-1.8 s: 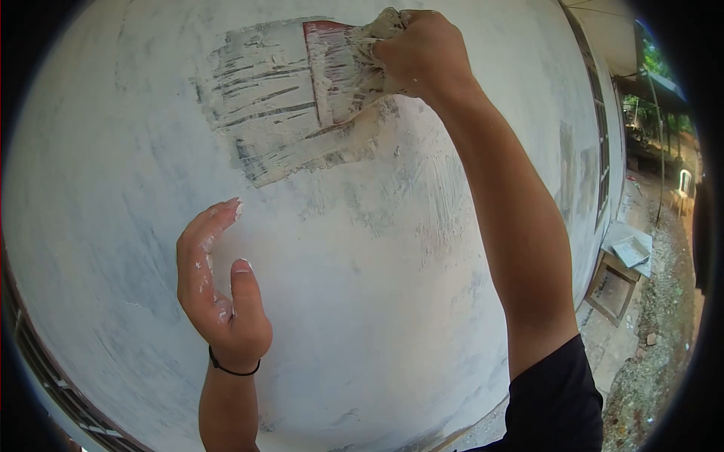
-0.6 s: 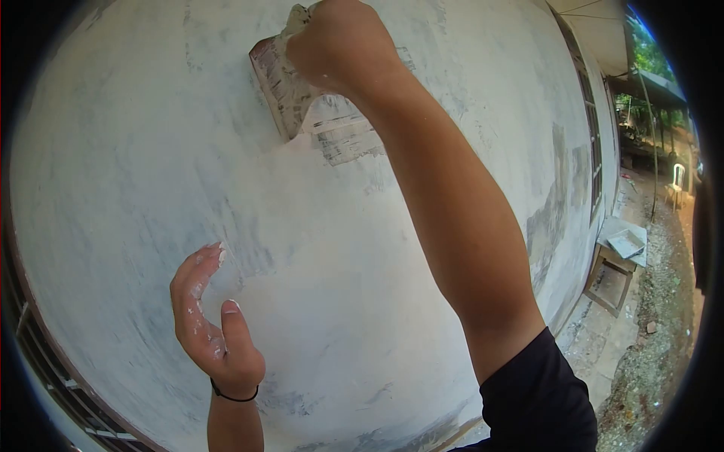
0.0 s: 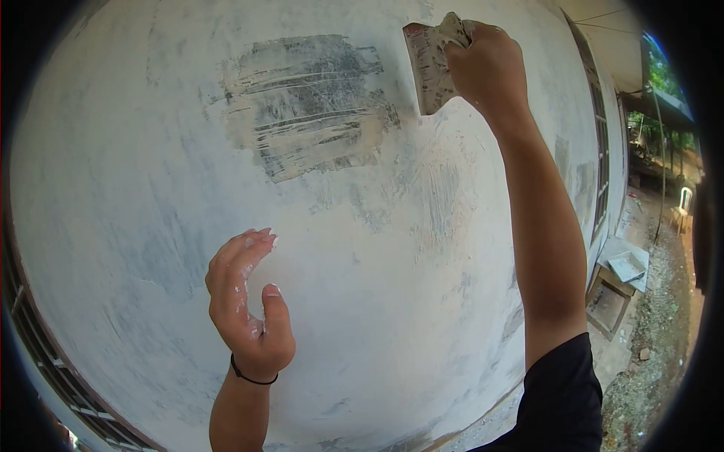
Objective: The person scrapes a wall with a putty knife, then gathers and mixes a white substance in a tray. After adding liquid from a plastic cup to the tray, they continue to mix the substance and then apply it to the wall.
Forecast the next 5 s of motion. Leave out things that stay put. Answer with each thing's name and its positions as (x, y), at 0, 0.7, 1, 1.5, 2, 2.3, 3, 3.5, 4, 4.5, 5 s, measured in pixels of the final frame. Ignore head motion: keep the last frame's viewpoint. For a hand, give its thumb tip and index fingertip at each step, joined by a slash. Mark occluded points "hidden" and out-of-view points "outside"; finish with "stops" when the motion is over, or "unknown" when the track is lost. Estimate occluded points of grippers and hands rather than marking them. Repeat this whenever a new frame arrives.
red putty knife coated in white plaster: (433, 66) (210, 141) (231, 130) (325, 169) (285, 89) (336, 81) (422, 78) (230, 80) (216, 112) (417, 94) (287, 130)
left hand: (264, 295)/(265, 243) (146, 326)/(134, 287) (167, 324)/(153, 280) (243, 307)/(232, 255) (226, 317)/(215, 269) (186, 338)/(175, 300) (287, 306)/(284, 261) (178, 311)/(167, 262) (163, 321)/(149, 276) (229, 307)/(223, 256) (171, 341)/(157, 298)
right hand: (449, 49)/(452, 49) (215, 186)/(215, 180) (252, 168)/(246, 160) (347, 207)/(342, 197) (275, 138)/(278, 136) (149, 193)/(154, 193) (445, 62)/(454, 63) (206, 125)/(209, 128) (237, 79)/(250, 74) (443, 80)/(442, 83) (245, 169)/(252, 160)

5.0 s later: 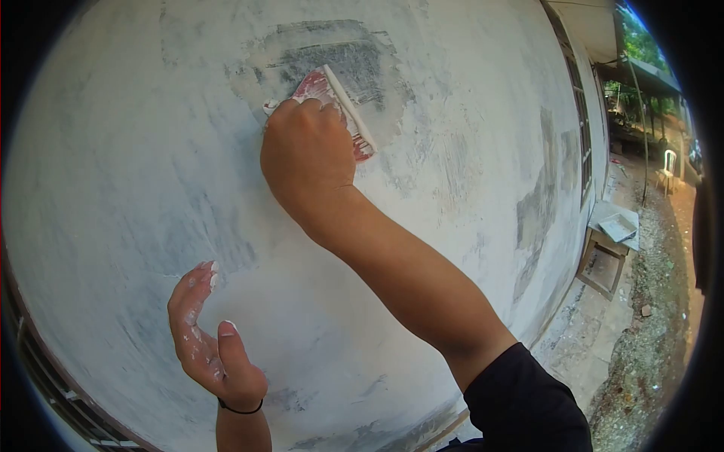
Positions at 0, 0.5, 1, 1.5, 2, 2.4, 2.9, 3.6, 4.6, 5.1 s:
red putty knife coated in white plaster: (328, 99) (297, 97) (439, 86) (394, 81) (329, 79) (262, 86) (436, 53) (224, 101) (409, 52) (313, 54)
left hand: (225, 325)/(206, 275) (242, 323)/(222, 272) (362, 259)/(352, 211) (278, 322)/(265, 268) (185, 375)/(165, 334) (246, 341)/(230, 294) (356, 276)/(350, 234) (192, 358)/(177, 320) (254, 329)/(243, 283) (230, 352)/(214, 312)
right hand: (286, 138)/(293, 129) (325, 97)/(329, 106) (464, 76)/(461, 76) (403, 46)/(400, 50) (113, 173)/(114, 174) (296, 58)/(309, 64) (461, 40)/(463, 42) (168, 125)/(166, 131) (436, 35)/(440, 35) (269, 81)/(269, 88)

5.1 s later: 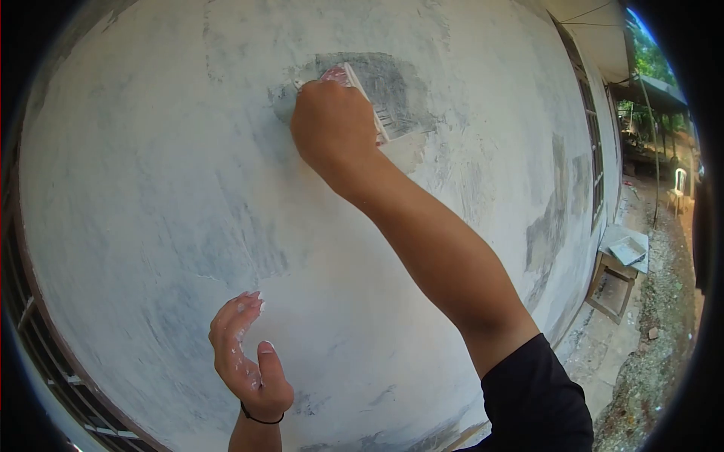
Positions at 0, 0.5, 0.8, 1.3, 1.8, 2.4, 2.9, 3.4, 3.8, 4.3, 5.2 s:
red putty knife coated in white plaster: (353, 88) (144, 134) (343, 102) (466, 81) (291, 105) (371, 106) (443, 99) (354, 107) (438, 103) (424, 46) (200, 148)
left hand: (267, 346)/(256, 308) (224, 363)/(209, 325) (249, 354)/(238, 313) (311, 296)/(313, 249) (266, 323)/(257, 281) (303, 306)/(297, 267) (308, 304)/(304, 270) (288, 318)/(283, 282) (308, 313)/(307, 272) (285, 306)/(280, 256) (176, 379)/(159, 336)
right hand: (314, 110)/(313, 115) (174, 144)/(184, 151) (370, 84)/(374, 82) (476, 67)/(483, 68) (255, 134)/(255, 138) (406, 93)/(409, 91) (467, 88)/(472, 84) (386, 91)/(389, 91) (459, 96)/(463, 97) (440, 52)/(445, 50) (216, 117)/(230, 99)

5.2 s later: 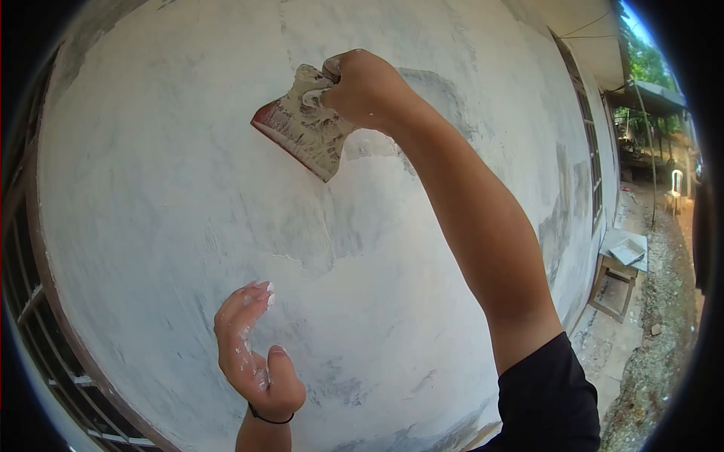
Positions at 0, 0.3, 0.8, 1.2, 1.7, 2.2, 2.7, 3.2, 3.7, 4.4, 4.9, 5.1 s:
red putty knife coated in white plaster: (303, 127) (311, 98) (361, 297) (436, 375) (570, 344) (649, 301) (670, 265) (654, 231) (632, 233) (629, 246) stops
left hand: (270, 354)/(265, 299) (267, 358)/(260, 307) (305, 382)/(299, 349) (380, 383)/(381, 363) (551, 342)/(559, 329) (621, 301)/(625, 291) (653, 244)/(656, 241) (638, 222)/(639, 221) (622, 212)/(624, 211) (622, 232)/(623, 233) unknown
right hand: (331, 100)/(335, 89) (329, 73)/(330, 53) (391, 290)/(394, 279) (456, 360)/(454, 357) (583, 337)/(578, 336) (658, 297)/(655, 297) (673, 261)/(672, 263) (659, 228)/(656, 230) (636, 231)/(635, 233) (628, 246)/(628, 246) (636, 245)/(637, 244) (634, 247)/(635, 246)

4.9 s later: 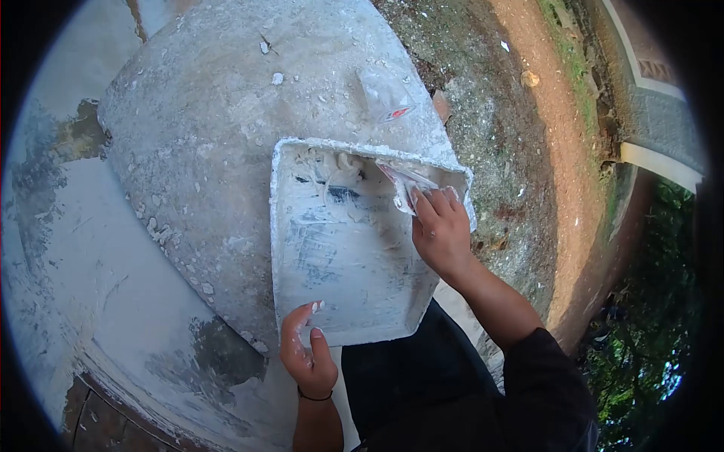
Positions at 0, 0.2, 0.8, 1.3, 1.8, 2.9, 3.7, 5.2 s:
red putty knife coated in white plaster: (409, 186) (392, 192) (389, 192) (397, 178) (379, 187) (382, 215) (420, 233) (416, 243)
clear plastic cup with red label: (385, 96) (385, 96) (385, 96) (385, 96) (385, 96) (385, 96) (380, 107) (417, 189)
right hand: (412, 214)/(409, 191) (400, 219)/(394, 198) (402, 215)/(395, 200) (418, 199)/(407, 180) (404, 203)/(398, 199) (394, 244)/(385, 223) (429, 260)/(427, 235) (418, 267)/(414, 250)

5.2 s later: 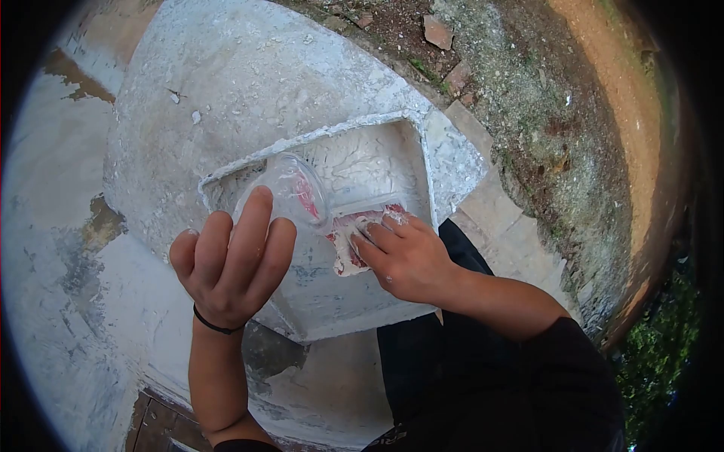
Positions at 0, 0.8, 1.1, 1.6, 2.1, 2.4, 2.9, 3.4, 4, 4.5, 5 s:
red putty knife coated in white plaster: (362, 232) (361, 228) (369, 223) (378, 222) (374, 222) (368, 223) (364, 225) (359, 225) (283, 193) (300, 193) (306, 218)
clear plastic cup with red label: (283, 194) (285, 200) (300, 192) (268, 190) (293, 201) (278, 203) (267, 206) (183, 186) (245, 64) stops
left hand: (255, 225)/(275, 221) (269, 233)/(282, 179) (293, 215)/(300, 171) (295, 206)/(275, 191) (303, 211)/(286, 184) (293, 209)/(270, 192) (281, 202)/(267, 195) (199, 182)/(176, 167) (196, 253)/(185, 240) (233, 275)/(225, 258) (234, 285)/(228, 269)
right hand: (371, 260)/(359, 241) (375, 261)/(359, 240) (375, 260)/(365, 242) (385, 262)/(377, 247) (380, 266)/(371, 249) (376, 267)/(367, 251) (372, 268)/(362, 247) (372, 266)/(359, 242) (306, 220)/(288, 199) (323, 214)/(306, 197) (332, 241)/(309, 220)

